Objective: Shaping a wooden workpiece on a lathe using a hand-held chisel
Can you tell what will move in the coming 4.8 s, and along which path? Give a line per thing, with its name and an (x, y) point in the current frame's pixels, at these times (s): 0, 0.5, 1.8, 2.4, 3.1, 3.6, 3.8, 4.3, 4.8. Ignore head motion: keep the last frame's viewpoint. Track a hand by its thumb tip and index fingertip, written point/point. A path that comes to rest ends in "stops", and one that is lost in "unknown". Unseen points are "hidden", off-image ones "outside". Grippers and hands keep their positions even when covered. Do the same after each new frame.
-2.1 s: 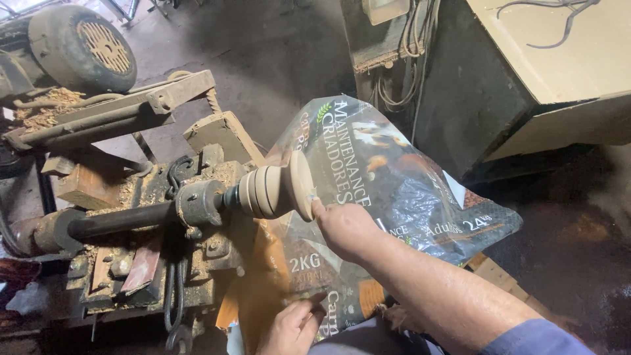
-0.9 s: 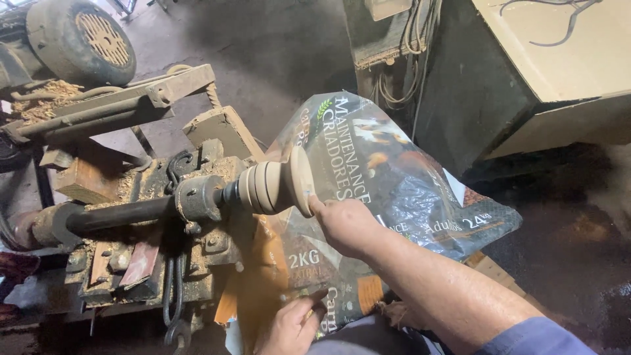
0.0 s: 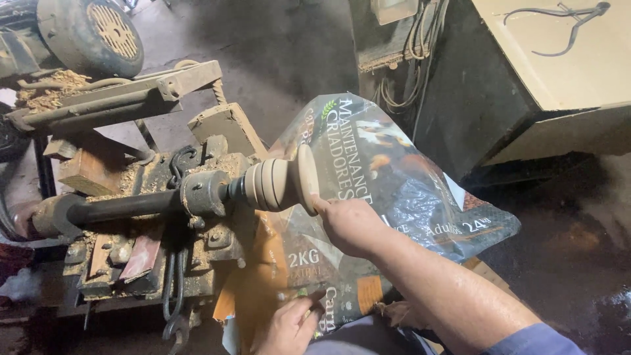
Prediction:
right hand: (335, 217)/(315, 203) (329, 184)/(325, 172) (334, 217)/(314, 194) (333, 216)/(309, 193) (334, 217)/(314, 190) (333, 212)/(323, 201) (316, 199)/(320, 202) (324, 199)/(322, 176) (328, 203)/(327, 210)

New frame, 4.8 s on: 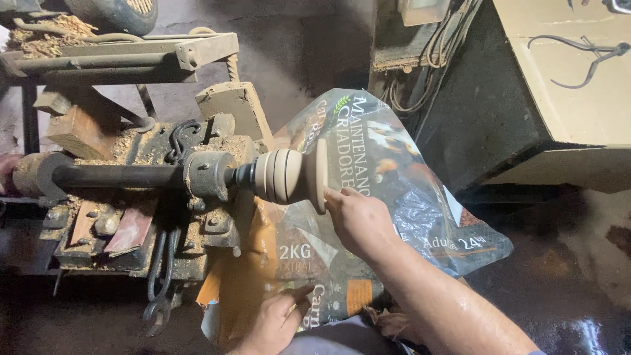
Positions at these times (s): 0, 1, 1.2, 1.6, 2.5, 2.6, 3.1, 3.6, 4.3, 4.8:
right hand: (340, 206)/(338, 214) (341, 213)/(332, 213) (343, 214)/(331, 209) (344, 219)/(326, 191) (348, 217)/(335, 205) (348, 218)/(333, 200) (341, 217)/(328, 205) (342, 217)/(329, 208) (342, 216)/(328, 207) (342, 216)/(332, 213)

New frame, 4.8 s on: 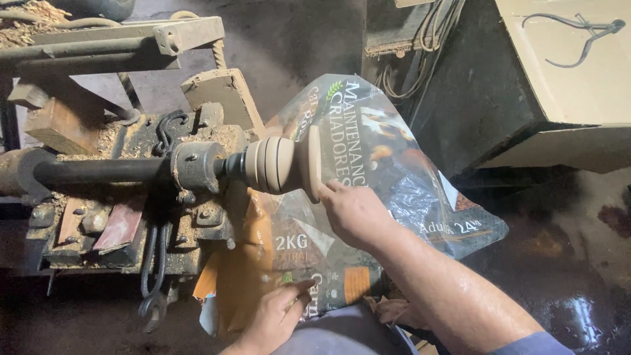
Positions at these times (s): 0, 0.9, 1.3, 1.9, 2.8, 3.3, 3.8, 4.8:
right hand: (337, 204)/(327, 201) (342, 211)/(320, 182) (341, 212)/(325, 191) (342, 208)/(327, 185) (339, 206)/(324, 199) (338, 209)/(321, 195) (342, 211)/(326, 197) (335, 203)/(330, 209)

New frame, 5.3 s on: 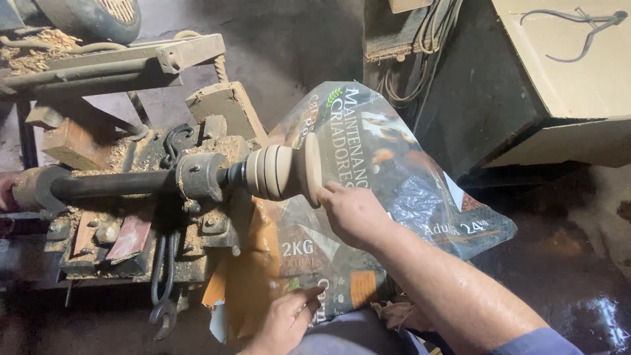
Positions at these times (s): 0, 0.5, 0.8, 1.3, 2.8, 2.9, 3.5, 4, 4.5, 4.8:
grey folded sandpaper strip: hidden hidden hidden (309, 218) (317, 260) (318, 262) (311, 256) (300, 252) (301, 250) (287, 256)
left hand: (316, 304)/(324, 285) (310, 309)/(319, 291) (300, 312)/(306, 301) (294, 306)/(301, 291) (298, 223)/(308, 216) (300, 225)/(309, 217) (291, 225)/(306, 215) (283, 224)/(296, 219) (285, 223)/(298, 221) (280, 223)/(297, 223)
right hand: (332, 202)/(328, 207) (337, 209)/(330, 210) (328, 210)/(336, 216) (312, 220)/(325, 231) (301, 246)/(304, 252) (301, 247)/(304, 253) (291, 244)/(294, 248) (281, 251)/(282, 244) (282, 252)/(282, 243) (272, 262)/(271, 248)

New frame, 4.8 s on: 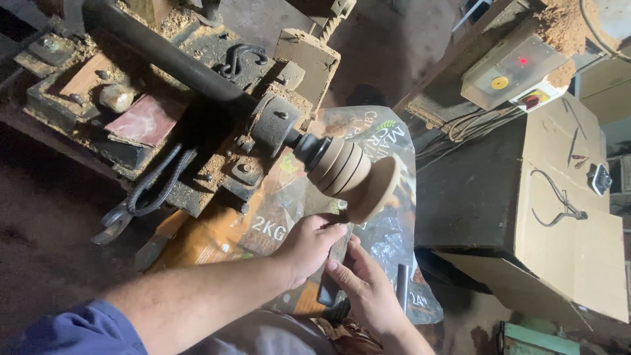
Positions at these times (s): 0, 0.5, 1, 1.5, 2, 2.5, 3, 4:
grey folded sandpaper strip: (334, 258) (314, 269) (312, 266) (312, 271) (335, 256) (334, 252) (323, 248) (308, 234)
left hand: (344, 224)/(351, 231) (336, 230)/(327, 242) (339, 228)/(329, 236) (339, 232)/(333, 242) (353, 235)/(357, 247) (350, 234)/(348, 247) (341, 230)/(335, 234) (321, 212)/(317, 232)
right hand: (329, 259)/(322, 242) (318, 270)/(314, 261) (320, 266)/(315, 259) (321, 266)/(318, 263) (337, 260)/(327, 265) (333, 261)/(328, 268) (320, 271)/(313, 251) (304, 289)/(311, 235)

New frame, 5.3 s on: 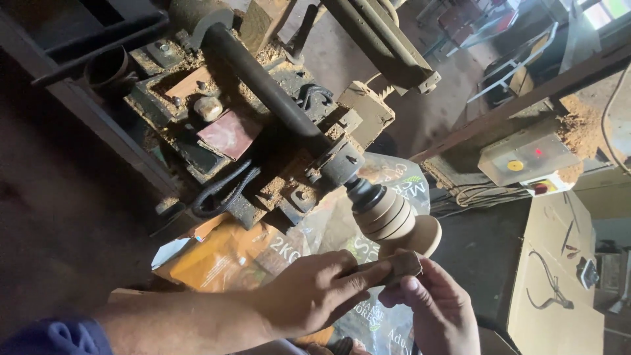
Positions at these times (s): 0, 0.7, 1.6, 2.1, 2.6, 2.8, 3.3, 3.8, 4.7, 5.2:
grey folded sandpaper strip: (392, 268) (400, 254) (380, 207) (379, 208) (381, 210) (379, 208) (380, 208) (383, 208) (392, 211) (392, 215)
left hand: (358, 294)/(386, 269) (363, 278)/(383, 249) (369, 240)/(386, 218) (369, 248)/(384, 216) (356, 226)/(387, 220) (366, 248)/(388, 214) (366, 248)/(390, 215) (380, 236)/(382, 226) (375, 237)/(392, 220) (361, 227)/(396, 213)
right hand: (406, 278)/(398, 254) (410, 269)/(409, 240) (399, 220)/(397, 212) (398, 219)/(395, 210) (403, 222)/(399, 215) (397, 218)/(394, 212) (399, 219)/(397, 212) (402, 222)/(398, 215) (404, 236)/(408, 218) (400, 241)/(409, 211)

